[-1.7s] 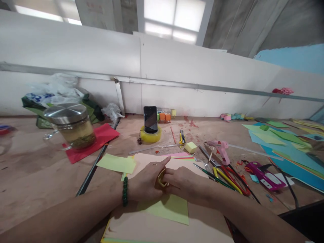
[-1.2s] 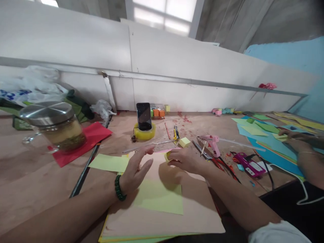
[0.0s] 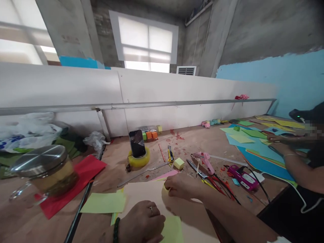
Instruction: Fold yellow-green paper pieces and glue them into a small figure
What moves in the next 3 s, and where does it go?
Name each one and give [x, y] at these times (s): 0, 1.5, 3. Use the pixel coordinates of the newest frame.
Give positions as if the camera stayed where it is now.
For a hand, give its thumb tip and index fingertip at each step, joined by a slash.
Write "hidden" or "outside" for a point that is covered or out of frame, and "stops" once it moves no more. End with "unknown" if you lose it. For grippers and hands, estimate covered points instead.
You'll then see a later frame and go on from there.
small open yellow-green paper box: [166, 190] [170, 185] [170, 185]
yellow-green paper strip: [163, 229] [167, 230] [163, 214]
left hand: [162, 237]/[158, 234] outside/[169, 228] [147, 215]/[142, 235]
right hand: [171, 192]/[172, 194] [182, 226]/[178, 230] [183, 208]/[189, 219]

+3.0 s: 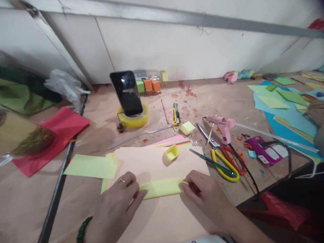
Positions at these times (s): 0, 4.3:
left hand: [142, 186]/[136, 200] [140, 203]/[157, 198]

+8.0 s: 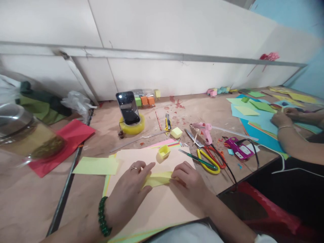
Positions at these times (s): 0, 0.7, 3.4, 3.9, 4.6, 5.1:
left hand: [144, 183]/[155, 167] [136, 198]/[134, 209] [142, 194]/[148, 195] [142, 194]/[150, 196] [143, 185]/[151, 179] [140, 201]/[151, 191]
right hand: [174, 176]/[172, 178] [184, 181]/[177, 187] unknown

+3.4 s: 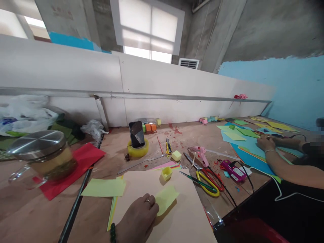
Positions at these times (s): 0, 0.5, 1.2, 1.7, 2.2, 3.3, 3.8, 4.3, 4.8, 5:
left hand: [147, 218]/[154, 220] [148, 218]/[155, 220] [150, 205]/[157, 200] [146, 225]/[157, 215] [150, 211]/[153, 203] [150, 216]/[149, 229] [149, 209]/[149, 222] [146, 209]/[151, 216] [145, 210]/[151, 217] [144, 212]/[150, 218]

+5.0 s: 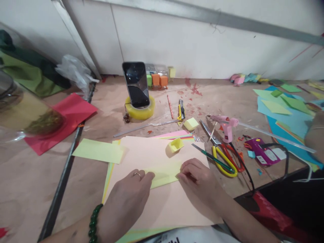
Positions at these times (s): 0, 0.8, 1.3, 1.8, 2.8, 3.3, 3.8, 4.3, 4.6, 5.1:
yellow-green paper strip: [163, 175] [162, 175] [161, 178] [167, 178] [167, 194] [168, 192] [169, 189] stops
left hand: [143, 182]/[149, 188] [153, 190]/[161, 186] [128, 204]/[137, 203] [153, 186]/[156, 188] [160, 205]/[160, 202] [156, 202]/[154, 215] [151, 198]/[159, 198] [150, 197]/[161, 186] [150, 196]/[162, 183] [145, 204]/[168, 191]
right hand: [182, 170]/[185, 179] [178, 189]/[173, 187] [196, 182]/[184, 188] [185, 177]/[178, 169] [180, 194]/[175, 195] [187, 189]/[184, 192] [185, 181]/[190, 187] [185, 179]/[190, 186] [184, 179]/[190, 186] [188, 179]/[187, 178]

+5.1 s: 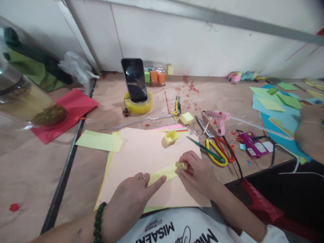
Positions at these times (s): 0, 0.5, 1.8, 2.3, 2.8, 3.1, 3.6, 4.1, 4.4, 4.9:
yellow-green paper strip: [164, 175] [164, 175] [163, 171] [165, 176] [143, 152] [147, 152] [154, 155] [137, 132] [143, 131] [145, 129]
left hand: [141, 187]/[163, 178] [141, 192]/[158, 184] [150, 173]/[151, 178] [163, 182]/[165, 176] [154, 151]/[157, 145] [156, 152]/[160, 151] [157, 168]/[162, 158] [147, 142]/[143, 145] [153, 150]/[150, 144] [153, 149]/[152, 142]
right hand: [181, 167]/[180, 166] [180, 180]/[174, 179] [178, 164]/[175, 161] [174, 170]/[174, 173] [137, 135]/[144, 118] [145, 136]/[149, 120] [151, 132]/[155, 113] [149, 150]/[142, 154] [154, 148]/[148, 150] [151, 147]/[152, 148]

